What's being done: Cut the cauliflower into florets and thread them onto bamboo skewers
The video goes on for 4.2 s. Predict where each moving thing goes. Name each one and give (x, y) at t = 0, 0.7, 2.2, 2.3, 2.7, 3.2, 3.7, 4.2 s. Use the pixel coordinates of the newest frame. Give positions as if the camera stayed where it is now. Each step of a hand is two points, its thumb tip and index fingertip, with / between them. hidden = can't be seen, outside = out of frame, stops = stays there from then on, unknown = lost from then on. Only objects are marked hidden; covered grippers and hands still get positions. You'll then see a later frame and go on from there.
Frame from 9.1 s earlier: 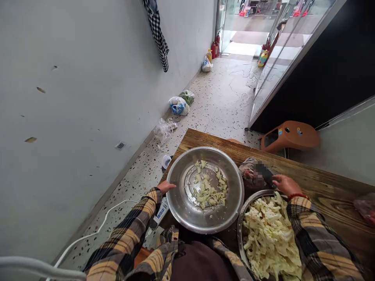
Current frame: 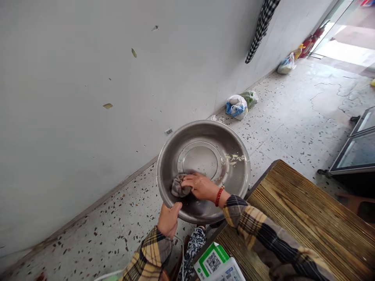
large steel basin: (203, 171) (206, 178) hidden hidden (210, 147) (210, 141) (209, 145) (203, 143)
gray-brown cleaning rag: (180, 185) (193, 156) (214, 159) (225, 139) (209, 150) (213, 164) (203, 165) (212, 138)
right hand: (192, 188)/(178, 188) (198, 162)/(191, 160) (225, 160)/(217, 152) (229, 149)/(225, 138) (215, 159)/(208, 150) (217, 164)/(210, 164) (217, 169)/(208, 163) (219, 149)/(214, 140)

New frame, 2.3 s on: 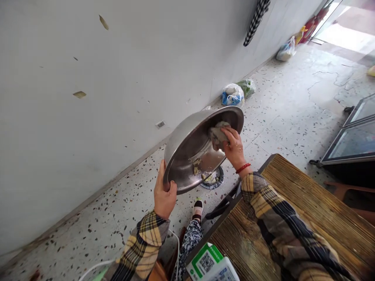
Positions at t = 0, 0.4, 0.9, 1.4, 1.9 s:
large steel basin: hidden (202, 144) (201, 138) (200, 143) (193, 140)
gray-brown cleaning rag: (219, 134) (201, 148) (206, 162) (195, 163) (205, 134)
right hand: (223, 146)/(219, 133) (208, 157)/(200, 147) (210, 162)/(203, 163) (210, 167)/(201, 161) (212, 146)/(207, 136)

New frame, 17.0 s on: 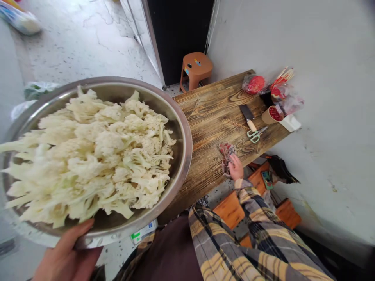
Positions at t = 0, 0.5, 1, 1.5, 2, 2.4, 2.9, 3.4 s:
steel bowl of cauliflower florets: (95, 160) (190, 141) (211, 140) (217, 143) stops
gray-brown cleaning rag: (227, 155) (212, 167) (197, 179) (189, 179) (171, 184) (127, 202) (159, 196) (92, 221)
white payment device: (148, 229) (148, 229) (148, 229) (142, 215) (140, 225) (118, 243) (92, 278) outside
left hand: (97, 217)/(76, 201) (176, 169)/(170, 158) (198, 156)/(196, 153) (153, 212)/(131, 206) (150, 232)/(137, 213) (128, 252)/(110, 234) (107, 280)/(78, 273) outside

